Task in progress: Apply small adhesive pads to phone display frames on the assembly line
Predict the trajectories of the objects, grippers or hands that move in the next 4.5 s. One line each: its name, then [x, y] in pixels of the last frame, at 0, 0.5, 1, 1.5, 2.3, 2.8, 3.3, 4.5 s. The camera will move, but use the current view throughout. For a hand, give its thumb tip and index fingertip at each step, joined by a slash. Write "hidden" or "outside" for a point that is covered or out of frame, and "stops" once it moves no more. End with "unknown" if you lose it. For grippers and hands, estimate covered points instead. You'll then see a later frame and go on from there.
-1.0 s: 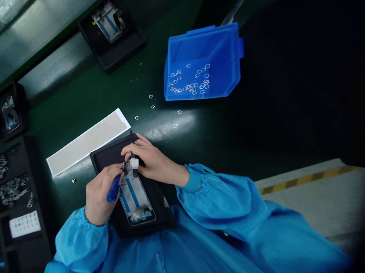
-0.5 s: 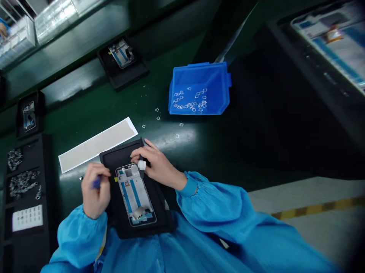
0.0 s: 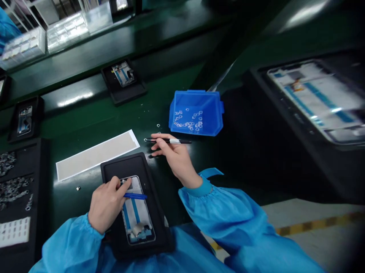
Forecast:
blue pen tool with cream tip: [132, 196] [137, 159] [138, 159] [137, 158] [119, 164] [125, 168] [126, 169] [131, 169]
black tweezers with white wrap: [169, 141] [154, 132] [154, 132] [153, 133] [163, 171] [154, 173] [154, 173] [151, 178]
left hand: [118, 190]/[128, 181] [139, 160]/[136, 147] [137, 161]/[136, 148] [137, 160]/[136, 148] [123, 165]/[125, 164] [128, 173]/[127, 176] stops
right hand: [157, 138]/[151, 137] [139, 134]/[146, 136] [139, 133]/[147, 136] [138, 134]/[146, 137] [145, 169]/[152, 175] [139, 172]/[143, 178] [139, 172]/[143, 178] [138, 175]/[144, 180]

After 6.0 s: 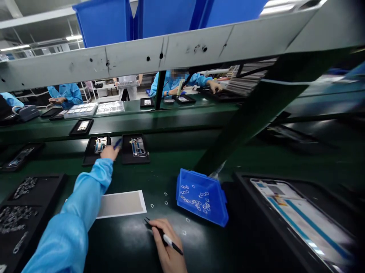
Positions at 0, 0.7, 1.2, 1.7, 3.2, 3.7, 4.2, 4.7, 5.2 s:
blue pen tool with cream tip: [117, 144] [58, 196] outside [63, 245] [73, 260] [80, 265] [85, 266] [55, 263] [64, 250]
black tweezers with white wrap: [164, 237] [177, 232] [157, 240] [156, 244] [110, 246] [120, 240] [122, 238] [119, 240] [125, 239]
black tray with phone frame: [98, 149] [98, 199] outside outside stops
tiny black component: [72, 237] [72, 237] [72, 237] [76, 238] [90, 242] [99, 241] [102, 247] [102, 251] [104, 236]
left hand: [117, 149]/[113, 147] [70, 202]/[73, 191] outside [73, 241]/[73, 238] [84, 245]/[87, 233] [96, 243]/[96, 241] [100, 250]/[96, 251] [58, 255]/[78, 266] [82, 240]/[84, 242]
right hand: [154, 227]/[148, 226] [167, 219]/[162, 204] [148, 229]/[147, 216] [140, 236]/[138, 225] [91, 241]/[95, 240] [100, 242]/[106, 231] [102, 245]/[108, 229] [101, 251]/[107, 228] [105, 242]/[112, 225]

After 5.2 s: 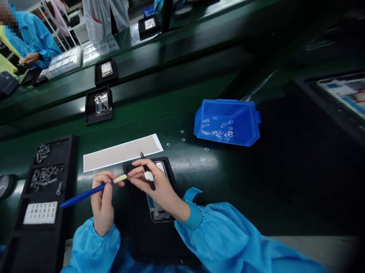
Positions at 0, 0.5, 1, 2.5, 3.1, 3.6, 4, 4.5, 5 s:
blue pen tool with cream tip: [94, 191] [102, 202] [111, 173] [137, 166] [147, 170] [140, 170] [138, 167] [138, 167] [150, 174]
black tweezers with white wrap: [148, 174] [151, 172] [246, 130] [169, 168] stops
left hand: [108, 182]/[110, 183] [119, 187]/[119, 188] [125, 172]/[116, 170] [148, 169]/[144, 161] [156, 169]/[155, 165] [149, 173]/[148, 164] [149, 171]/[146, 162] [149, 172]/[147, 164] [158, 170]/[158, 169]
right hand: [130, 179]/[133, 166] [136, 176]/[137, 165] [223, 131]/[227, 120] [167, 169]/[158, 160] [166, 168]/[158, 161] [170, 167]/[159, 161] stops

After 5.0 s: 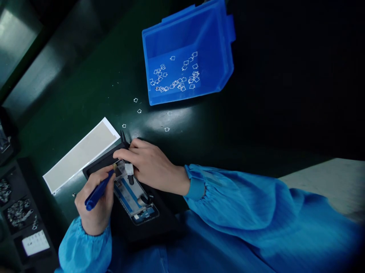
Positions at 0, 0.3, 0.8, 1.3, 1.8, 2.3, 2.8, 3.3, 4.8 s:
blue pen tool with cream tip: [100, 189] [90, 187] [113, 194] [124, 186] [125, 186] [120, 163] [122, 154] [111, 160] [121, 160]
black tweezers with white wrap: [128, 163] [128, 163] [130, 164] [131, 164] [140, 150] [126, 122] [125, 125] [136, 158] [137, 164]
left hand: [113, 174]/[110, 175] [106, 177]/[97, 179] [103, 189]/[110, 180] [109, 183]/[117, 169] [110, 183]/[117, 170] [118, 163]/[113, 148] [125, 157]/[118, 142] [109, 163]/[113, 164] [116, 167]/[117, 165]
right hand: [131, 160]/[115, 159] [131, 159]/[115, 159] [129, 163]/[114, 161] [131, 163]/[114, 161] [123, 148]/[112, 141] [106, 130]/[117, 128] [109, 132]/[120, 131] [117, 164]/[131, 164] [120, 167]/[129, 170]

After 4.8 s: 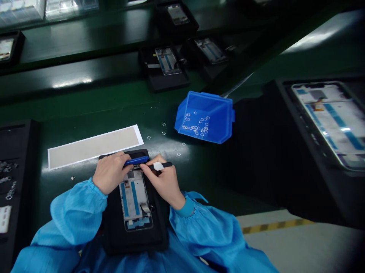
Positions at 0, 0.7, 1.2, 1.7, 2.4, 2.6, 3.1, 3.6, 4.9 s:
blue pen tool with cream tip: [135, 161] [86, 127] [45, 99] [127, 75] [86, 231] [100, 236] [28, 206] [33, 196] [89, 183]
black tweezers with white wrap: [157, 166] [164, 166] [166, 163] [161, 160] [201, 157] [166, 162] [154, 163] [155, 163] [155, 189]
black tray with phone frame: [135, 203] [131, 192] [82, 102] [55, 87] stops
black tray with taped phone frame: [164, 67] [164, 67] [164, 67] [152, 58] [136, 198] [135, 206] [136, 202] stops
right hand: [142, 164]/[146, 170] [154, 160]/[151, 165] [157, 155]/[148, 153] [150, 153]/[142, 150] [196, 146]/[188, 134] [157, 155]/[152, 145] [144, 158]/[141, 151] [145, 157]/[143, 150] [131, 189]/[136, 171]

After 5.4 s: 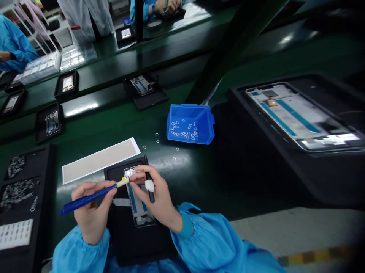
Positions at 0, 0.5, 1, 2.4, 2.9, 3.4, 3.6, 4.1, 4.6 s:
blue pen tool with cream tip: [94, 196] [103, 180] [103, 176] [115, 172] [117, 173] [120, 174] [123, 178] [105, 169] [133, 188]
black tweezers with white wrap: [149, 184] [157, 176] [171, 159] [143, 169] [143, 169] [143, 170] [143, 170] [144, 170] [146, 171]
left hand: [113, 189]/[94, 186] [113, 177]/[97, 172] [117, 173]/[100, 162] [127, 173]/[120, 168] unknown
right hand: [132, 182]/[134, 171] [146, 172]/[146, 164] [164, 149]/[159, 147] [146, 170]/[135, 165] [146, 171]/[135, 165] [145, 171]/[135, 165] [145, 171]/[135, 165] [144, 171]/[135, 166] [141, 170]/[135, 165]

